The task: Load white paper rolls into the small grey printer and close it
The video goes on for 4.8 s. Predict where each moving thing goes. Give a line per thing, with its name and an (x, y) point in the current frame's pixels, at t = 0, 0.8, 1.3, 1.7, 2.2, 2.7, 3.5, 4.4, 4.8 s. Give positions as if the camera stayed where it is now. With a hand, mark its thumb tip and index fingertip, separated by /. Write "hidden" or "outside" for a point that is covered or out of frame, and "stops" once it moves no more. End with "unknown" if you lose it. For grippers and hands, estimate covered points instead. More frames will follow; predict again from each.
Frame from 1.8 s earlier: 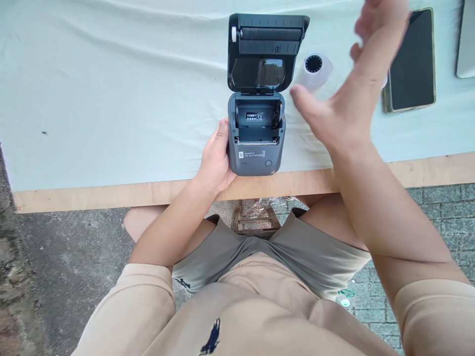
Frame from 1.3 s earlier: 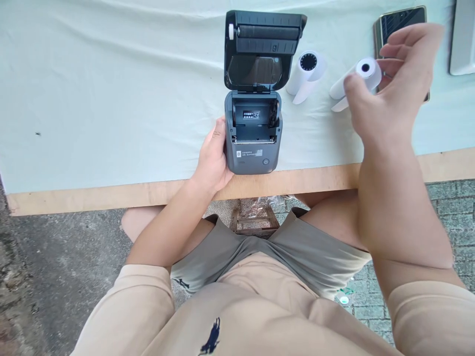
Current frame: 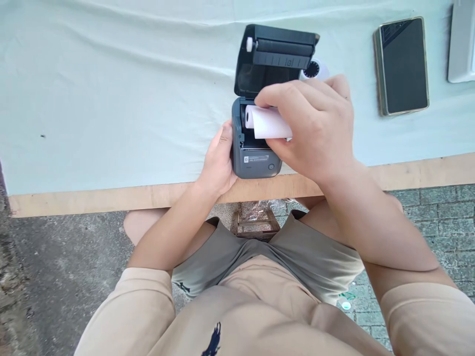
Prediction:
white paper roll with narrow core: (269, 122) (256, 133) (259, 136) (259, 135) (257, 136) (256, 135) (262, 139) (261, 161) (260, 161)
left hand: (226, 118)/(247, 120) (223, 118)/(246, 123) (223, 116)/(248, 120) (224, 117)/(249, 121) (222, 118)/(248, 120) (223, 119)/(249, 120) (256, 150)/(251, 127) (249, 134)/(250, 121) (249, 132)/(252, 120)
right hand: (271, 114)/(256, 109) (262, 139)/(264, 153) (252, 161)/(260, 163) (244, 176)/(250, 160) (250, 173)/(248, 162) (255, 173)/(248, 168) (328, 63)/(316, 13) (274, 137)/(278, 94) (272, 140)/(278, 96)

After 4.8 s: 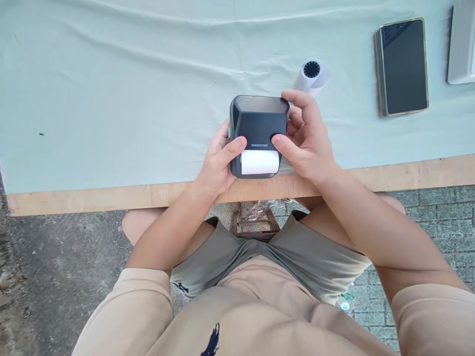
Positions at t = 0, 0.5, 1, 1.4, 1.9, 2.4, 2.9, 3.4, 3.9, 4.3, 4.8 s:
white paper roll with narrow core: (260, 161) (258, 162) (258, 161) (257, 160) (256, 160) (256, 160) (258, 163) (262, 138) (263, 139) (264, 140) (273, 127)
left hand: (249, 132)/(252, 120) (243, 131)/(249, 119) (238, 127)/(248, 118) (222, 120)/(247, 118) (223, 120)/(247, 118) (223, 119)/(249, 122) (228, 120)/(250, 125) (228, 120)/(251, 128) (228, 120)/(249, 126) (228, 122)/(249, 130) (222, 120)/(249, 125)
right hand: (271, 141)/(278, 97) (258, 154)/(282, 83) (248, 176)/(276, 88) (248, 175)/(279, 82) (260, 161)/(275, 90) (259, 165)/(276, 91) (268, 156)/(278, 91) (292, 102)/(284, 82) (277, 133)/(261, 117) (270, 140)/(274, 135) (284, 138)/(273, 130)

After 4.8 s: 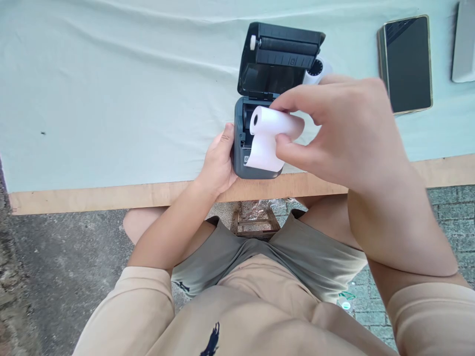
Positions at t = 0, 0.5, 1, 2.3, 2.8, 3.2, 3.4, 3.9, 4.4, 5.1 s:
thin white paper roll with wide black core: (315, 73) (315, 73) (315, 73) (315, 73) (324, 62) (291, 107) (270, 122) (264, 126) (261, 131) (259, 135)
white paper roll with narrow core: (276, 126) (370, 89) (374, 77) (343, 89) stops
right hand: (286, 137)/(276, 128) (375, 96)/(383, 78) (348, 81)/(380, 69) (315, 77)/(333, 42) (317, 74)/(321, 43) (286, 97)/(282, 60) (271, 118)/(243, 87) (267, 118)/(263, 123) (269, 133)/(273, 142) (257, 164)/(265, 167)

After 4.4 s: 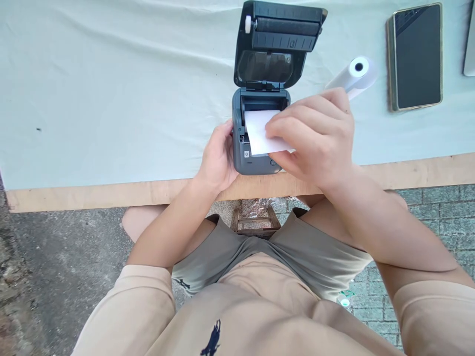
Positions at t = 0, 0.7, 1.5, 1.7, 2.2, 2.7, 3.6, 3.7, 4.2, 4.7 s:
thin white paper roll with wide black core: (263, 127) (261, 131) (266, 133) (266, 134) (264, 154) (264, 158) stops
left hand: (229, 116)/(253, 122) (230, 118)/(252, 123) (261, 151)/(255, 123) (261, 150)/(255, 123) (262, 148)/(254, 123) (249, 127)/(256, 119) (227, 113)/(258, 115) (229, 114)/(257, 116) (232, 114)/(261, 115) (231, 115)/(257, 117)
right hand: (271, 129)/(275, 138) (258, 161)/(266, 165) (341, 96)/(349, 39) (345, 50)/outside (286, 131)/(281, 127) (278, 134)/(280, 87) (272, 144)/(280, 88) (265, 158)/(282, 82) (255, 155)/(282, 63) (255, 169)/(274, 86)

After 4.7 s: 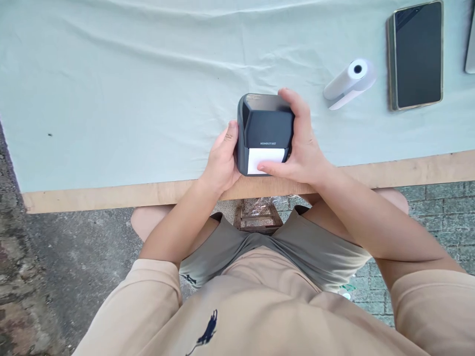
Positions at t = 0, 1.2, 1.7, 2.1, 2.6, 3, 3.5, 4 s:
thin white paper roll with wide black core: (265, 159) (261, 161) (267, 135) (267, 132) (266, 135) (284, 115) (340, 95) (333, 101)
left hand: (232, 117)/(258, 118) (229, 116)/(254, 121) (231, 117)/(252, 126) (228, 116)/(251, 123) (233, 118)/(253, 125) (227, 116)/(252, 121) stops
right hand: (256, 169)/(274, 90) (273, 158)/(270, 97) (330, 29)/(293, 42) unknown

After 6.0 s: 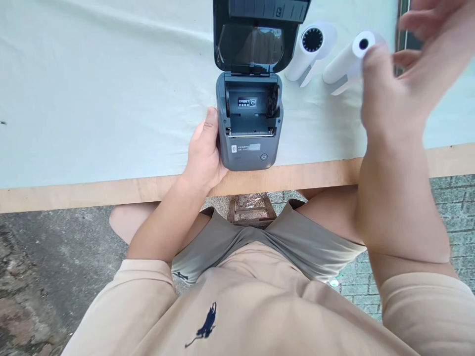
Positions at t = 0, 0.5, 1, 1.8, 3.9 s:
white paper roll with narrow core: (352, 61) (364, 50) (284, 100) (258, 107) (257, 128)
left hand: (209, 101)/(241, 105) (210, 101)/(241, 104) (210, 100)/(241, 105) (213, 102)/(241, 106) (253, 143)/(243, 110)

